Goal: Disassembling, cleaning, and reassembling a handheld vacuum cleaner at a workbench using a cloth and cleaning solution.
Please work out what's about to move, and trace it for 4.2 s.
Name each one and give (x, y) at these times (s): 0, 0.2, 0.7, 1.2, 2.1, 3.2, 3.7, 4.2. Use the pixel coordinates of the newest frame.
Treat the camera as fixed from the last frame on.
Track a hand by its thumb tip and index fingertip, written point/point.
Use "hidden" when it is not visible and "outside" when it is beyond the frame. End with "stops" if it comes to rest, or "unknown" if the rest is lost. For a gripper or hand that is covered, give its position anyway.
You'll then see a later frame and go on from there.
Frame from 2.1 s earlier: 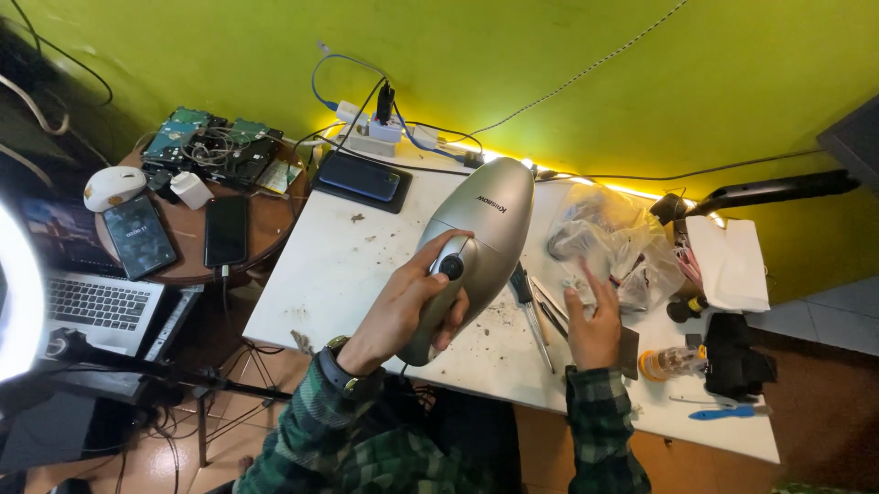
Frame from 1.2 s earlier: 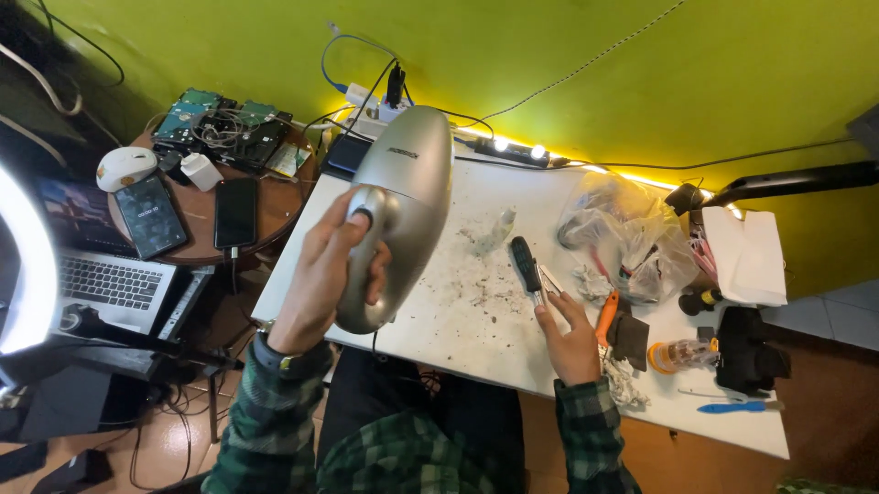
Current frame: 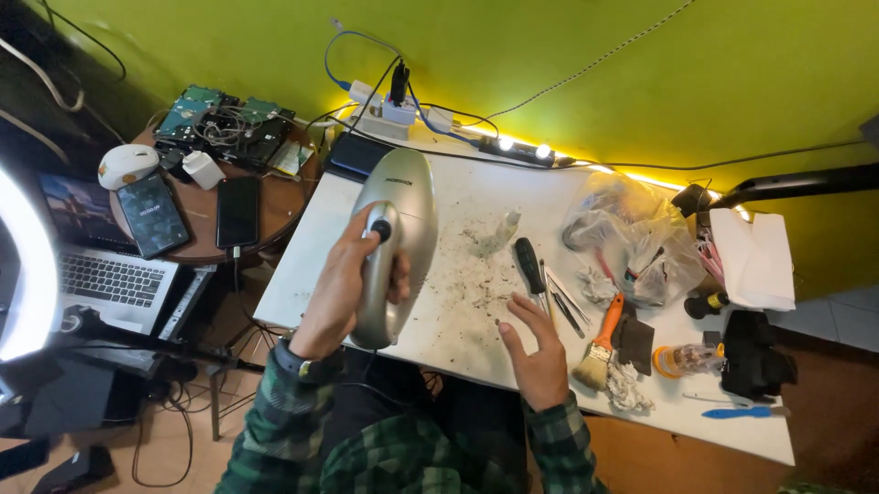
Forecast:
silver handheld vacuum cleaner: (393, 244) (402, 256) (435, 271) (461, 235) (509, 230) (607, 246) (607, 273) (584, 282)
black power cord: (369, 368) (410, 364) (416, 390) (434, 378) (462, 395) (494, 401) (567, 411) (564, 415)
left hand: (369, 233)/(391, 201) (412, 241)/(408, 202) (345, 252)/(379, 241) (405, 400)/(418, 410) (438, 395)/(447, 395) (352, 418)/(364, 402) (398, 402)/(411, 376) (404, 420)/(410, 421)
right hand: (503, 325)/(507, 305) (433, 335)/(451, 276) (513, 266)/(498, 279) (549, 250)/(528, 225) (626, 251)/(581, 219) (717, 293)/(674, 255) (665, 282)/(662, 258) (618, 270)/(626, 256)

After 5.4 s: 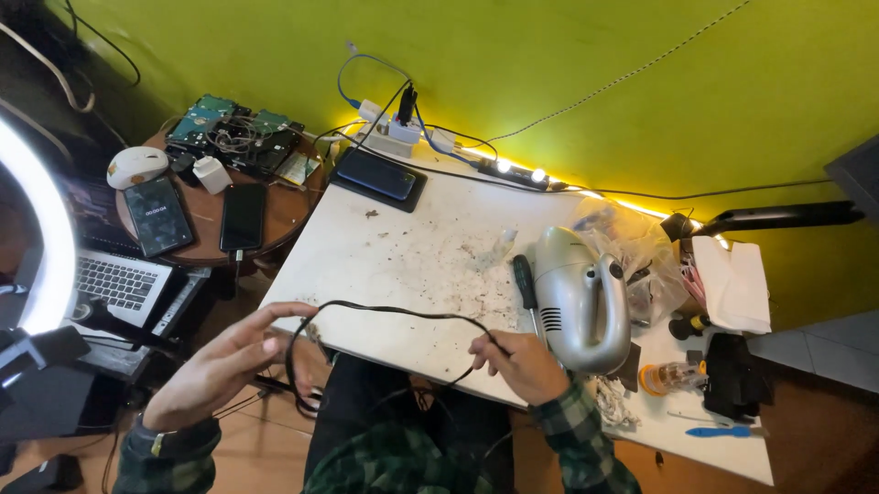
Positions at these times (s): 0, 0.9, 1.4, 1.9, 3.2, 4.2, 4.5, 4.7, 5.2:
black power cord: (398, 312) (457, 260) (426, 237) (466, 303) (429, 280) (439, 275) (434, 277) (438, 271) (424, 283)
left hand: (282, 341)/(319, 310) (404, 309)/(398, 338) (422, 239)/(412, 269) (439, 363)/(448, 377) (439, 312)/(447, 312) (440, 196)/(450, 200) (444, 332)/(450, 316) (436, 324)/(443, 324) (432, 218)/(433, 197)
right hand: (480, 344)/(472, 353) (579, 305)/(569, 301) (425, 373)/(427, 310) (466, 296)/(441, 302) (431, 254)/(414, 258) (392, 315)/(383, 324) (469, 230)/(456, 232) (484, 203)/(476, 198) (456, 267)/(452, 255)

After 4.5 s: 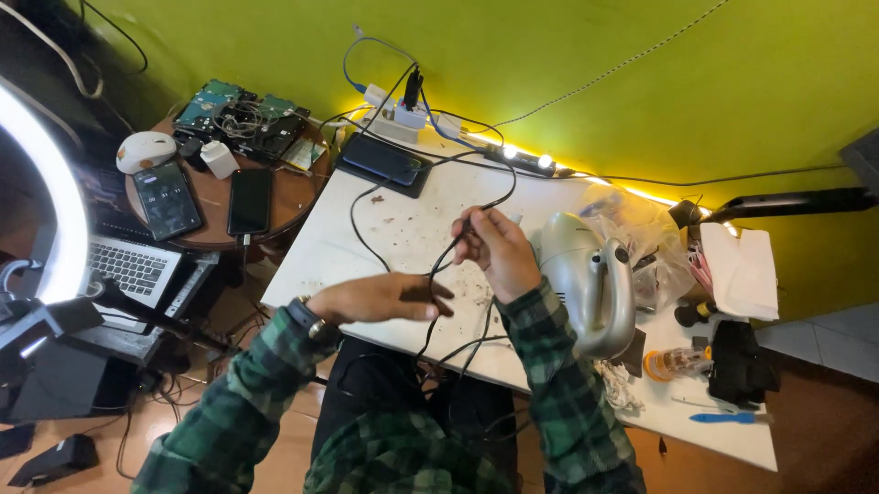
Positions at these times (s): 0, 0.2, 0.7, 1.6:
left hand: (449, 314)/(455, 300) (441, 307)/(448, 308) (438, 202)/(439, 181) (447, 301)/(447, 292)
right hand: (475, 214)/(462, 216) (491, 187)/(482, 182) (462, 251)/(458, 239) (485, 316)/(475, 314)

